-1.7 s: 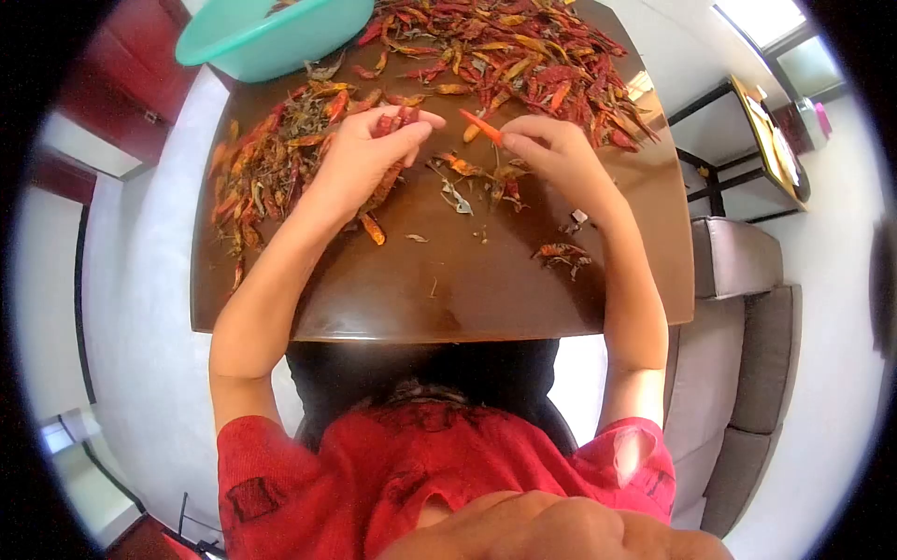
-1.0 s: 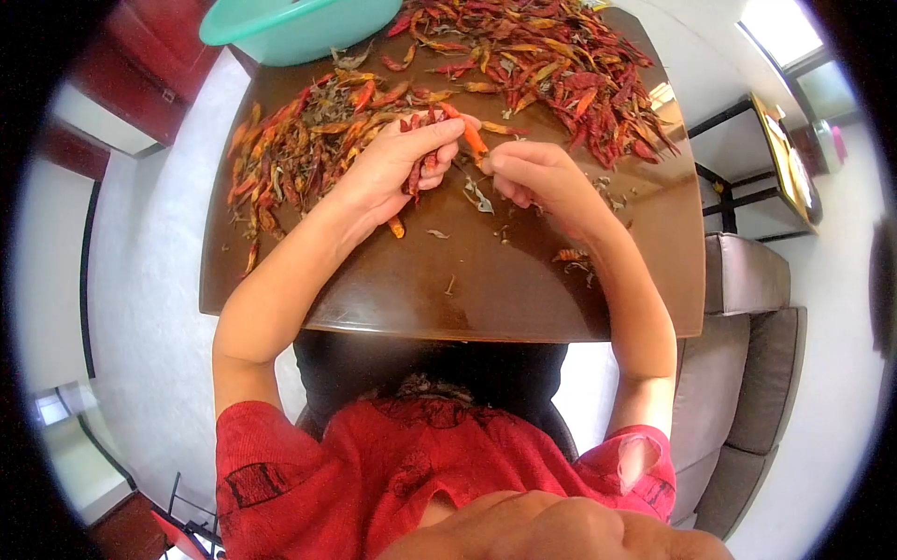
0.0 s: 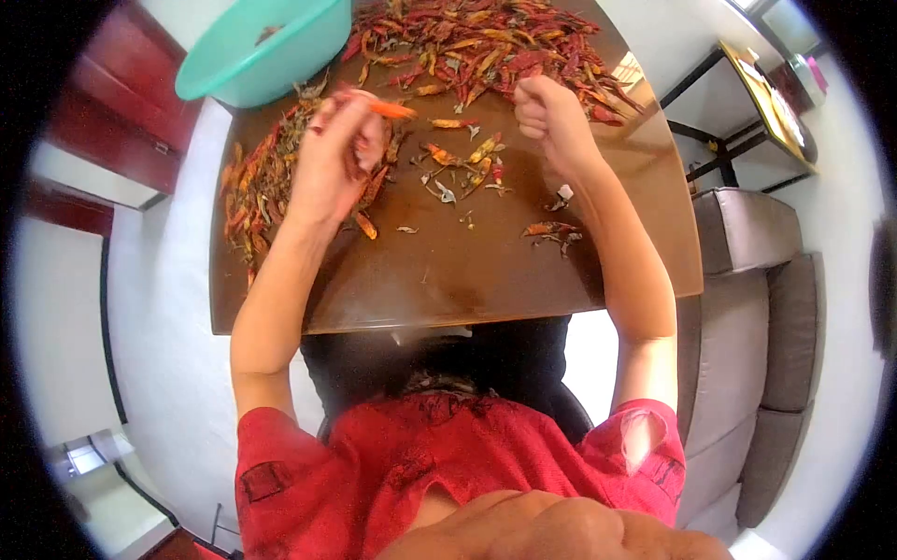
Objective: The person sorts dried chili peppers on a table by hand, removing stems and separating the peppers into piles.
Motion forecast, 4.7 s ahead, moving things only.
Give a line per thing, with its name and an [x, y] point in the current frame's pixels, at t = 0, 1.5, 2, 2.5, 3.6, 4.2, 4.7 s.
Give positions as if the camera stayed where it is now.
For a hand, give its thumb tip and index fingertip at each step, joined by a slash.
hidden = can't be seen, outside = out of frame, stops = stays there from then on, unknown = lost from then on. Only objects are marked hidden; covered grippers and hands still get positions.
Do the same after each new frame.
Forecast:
large pile of red dried chilies: [491, 45] [509, 45] [503, 43] [516, 43] [488, 62] stops
wide red chili pepper: hidden hidden hidden hidden hidden [447, 170] [408, 131]
left hand: [362, 100]/[369, 107] [418, 126]/[418, 117] [396, 26]/[374, 21] [495, 87]/[476, 60] [395, 159]/[399, 148] [442, 151]/[452, 167] [409, 126]/[412, 123]
right hand: [525, 85]/[530, 102] [619, 65]/[607, 74] [635, 85]/[646, 76] [564, 86]/[576, 72] [532, 87]/[534, 99] [458, 129]/[445, 137] [429, 156]/[434, 169]

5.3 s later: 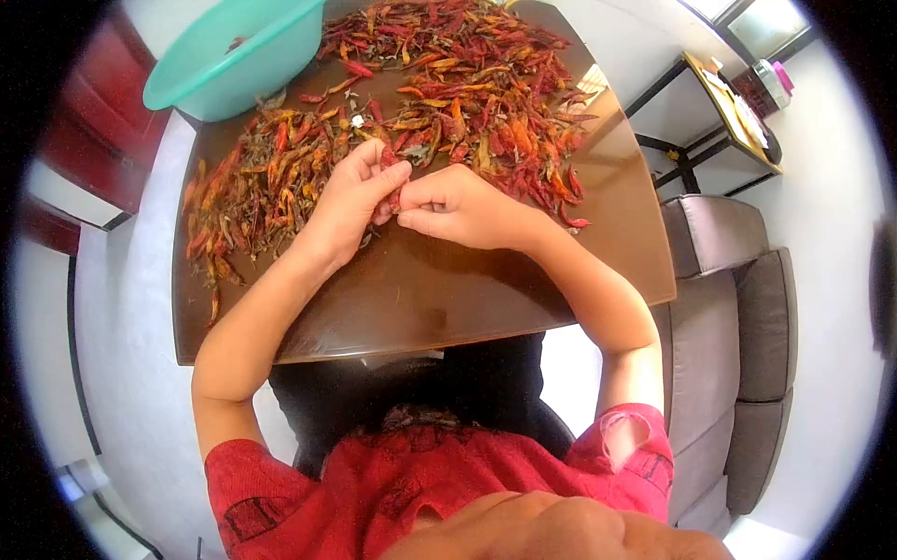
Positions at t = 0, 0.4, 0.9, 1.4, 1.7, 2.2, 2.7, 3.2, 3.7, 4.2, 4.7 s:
wide red chili pepper: [391, 175] [387, 168] [308, 124] [338, 149] [347, 159] [385, 194] [362, 181] [338, 168] [353, 182] [361, 191] [332, 170]
small orange-red chili pepper: hidden hidden hidden hidden [521, 102] [415, 164] [409, 175] [347, 149] hidden hidden hidden
yellow-orange chili pepper: hidden hidden hidden hidden hidden hidden hidden hidden hidden [427, 116] [364, 117]
left hand: [407, 160]/[398, 173] [391, 146]/[389, 154] [305, 93]/[305, 104] [335, 122]/[347, 121] [352, 127]/[361, 125] [415, 172]/[412, 168] [411, 191]/[410, 178] [359, 115]/[353, 140] [376, 136]/[372, 153] [384, 138]/[409, 130] [350, 113]/[368, 108]
right hand: [410, 220]/[417, 214] [407, 205]/[420, 210] [389, 246]/[415, 236] [518, 126]/[527, 131] [524, 102]/[521, 115] [428, 161]/[429, 171] [423, 179]/[436, 186] [454, 143]/[472, 135] [495, 119]/[508, 122] [465, 114]/[459, 130] [538, 106]/[537, 113]

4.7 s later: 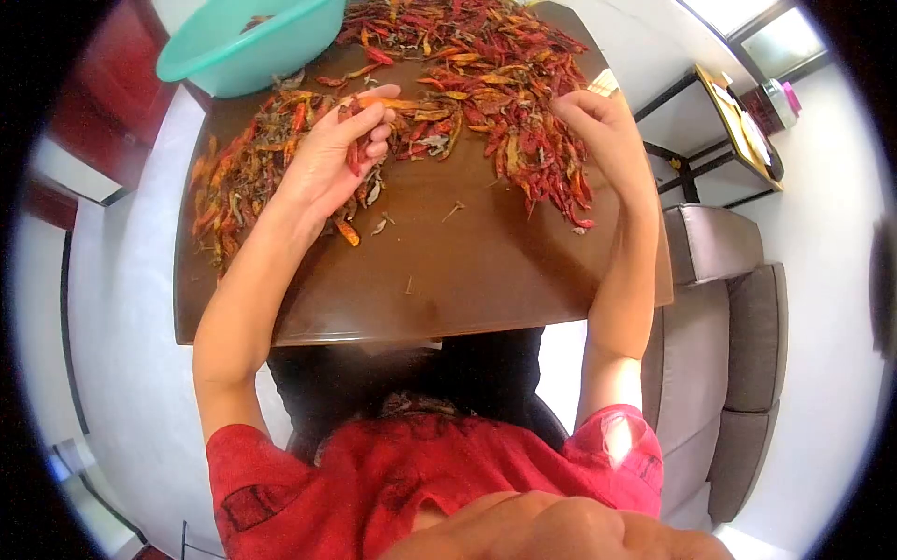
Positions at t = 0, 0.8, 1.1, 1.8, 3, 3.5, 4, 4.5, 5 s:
wide red chili pepper: [355, 154] [381, 213] hidden hidden hidden hidden hidden hidden hidden
yellow-orange chili pepper: [391, 104] [411, 142] [416, 156] [411, 149] [394, 132] [393, 134] [393, 135] stops
thin tan chili pepper: hidden [468, 153] [445, 181] [428, 200] [420, 195] [381, 147] hidden hidden hidden
pointed red-orange chili pepper: hidden hidden hidden hidden [426, 132] [374, 191] [389, 224] [388, 222] [381, 204]
small brownish-orange chili pepper: hidden hidden hidden hidden hidden hidden [458, 136] [425, 159] [377, 153]
left hand: [379, 99]/[395, 95] [432, 150]/[448, 144] [441, 157]/[450, 143] [433, 155]/[429, 174] [401, 141]/[420, 158] [378, 109]/[387, 121] [421, 139]/[444, 140] [420, 139]/[436, 145] [387, 113]/[393, 133]
right hand: [560, 109]/[558, 116] [471, 154]/[472, 176] [458, 161]/[458, 185] [450, 158]/[448, 150] [444, 159]/[437, 130] [533, 125]/[535, 131] [466, 159]/[472, 178] [439, 189]/[445, 198] [470, 143]/[471, 138]

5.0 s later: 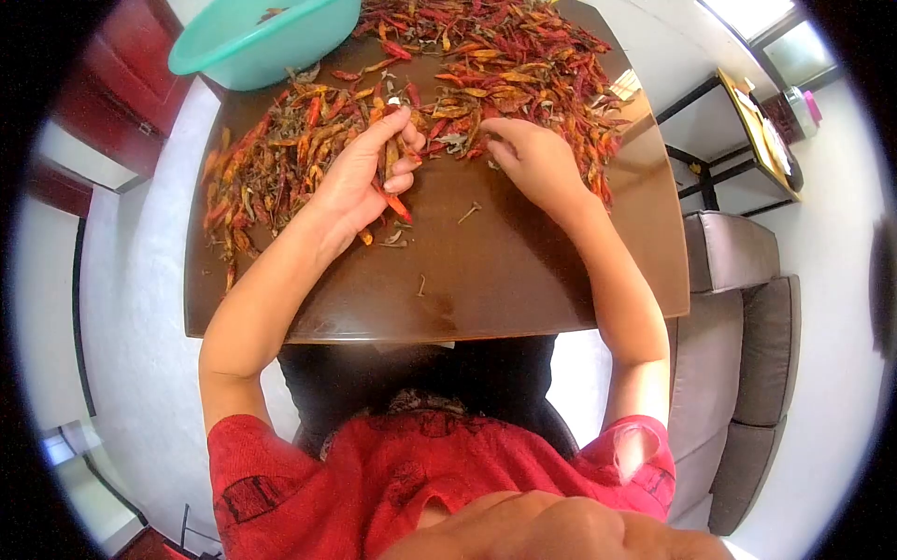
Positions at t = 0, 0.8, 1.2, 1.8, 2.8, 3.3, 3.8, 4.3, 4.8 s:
large pile of red dried chilies: [519, 67] [519, 67] [519, 67] [519, 67] [536, 81] [527, 80] [518, 67] stops
yellow-orange chili pepper: [401, 133] [397, 133] [363, 115] [397, 135] hidden hidden hidden hidden hidden
wrinkled red chili pepper: hidden [442, 154] [397, 140] [422, 161] hidden hidden hidden hidden hidden
broad mottled orange chili pepper: hidden hidden hidden hidden hidden hidden [490, 169] [475, 153] [464, 134]
glossy crimson chili pepper: hidden hidden hidden hidden hidden hidden [492, 187] [471, 173] [449, 197]
left hand: [403, 110]/[408, 131] [433, 131]/[445, 141] [396, 103]/[402, 117] [441, 136]/[455, 145] outside [457, 137]/[465, 119] [441, 173]/[457, 161] [458, 176]/[459, 147] [446, 153]/[451, 129]
right hand: [489, 143]/[490, 138] [461, 165]/[462, 184] [523, 143]/[531, 147] [477, 163]/[478, 172] [643, 89]/[632, 82] [642, 91]/[633, 84] [617, 89]/[603, 87] [523, 139]/[517, 140] [493, 155]/[483, 166]

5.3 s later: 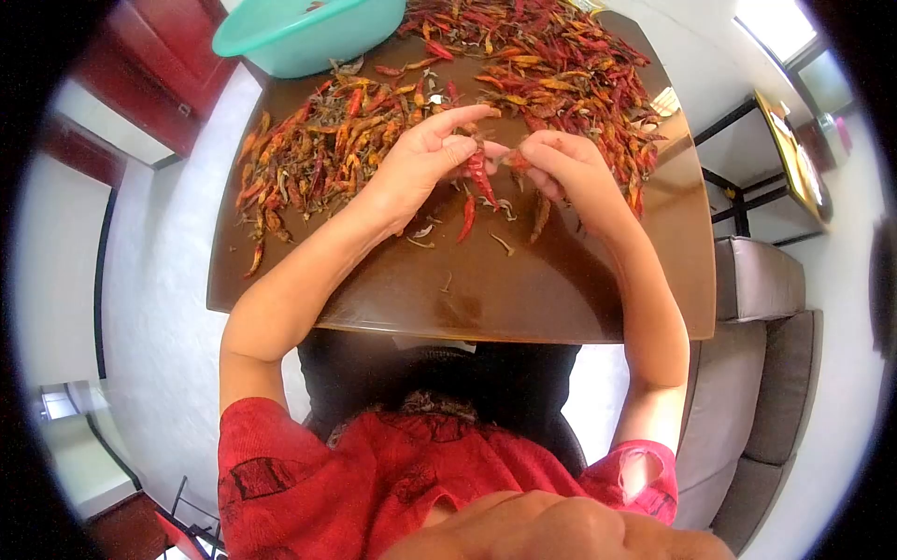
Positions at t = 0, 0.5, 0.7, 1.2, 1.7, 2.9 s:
broad mottled orange chili pepper: [516, 160] [499, 145] [477, 160] [468, 184] hidden hidden
glossy crimson chili pepper: [479, 175] [485, 175] [482, 183] [457, 192] [456, 182] [463, 175]
left hand: [479, 139]/[489, 113] [468, 136]/[484, 127] [465, 134]/[488, 130] [474, 145]/[480, 117] [479, 161]/[510, 123] [484, 190]/[478, 197]
right hand: [521, 150]/[522, 168] [505, 159]/[503, 171] [484, 172]/[479, 182] [501, 162]/[514, 169] [546, 143]/[558, 180] [495, 177]/[497, 175]

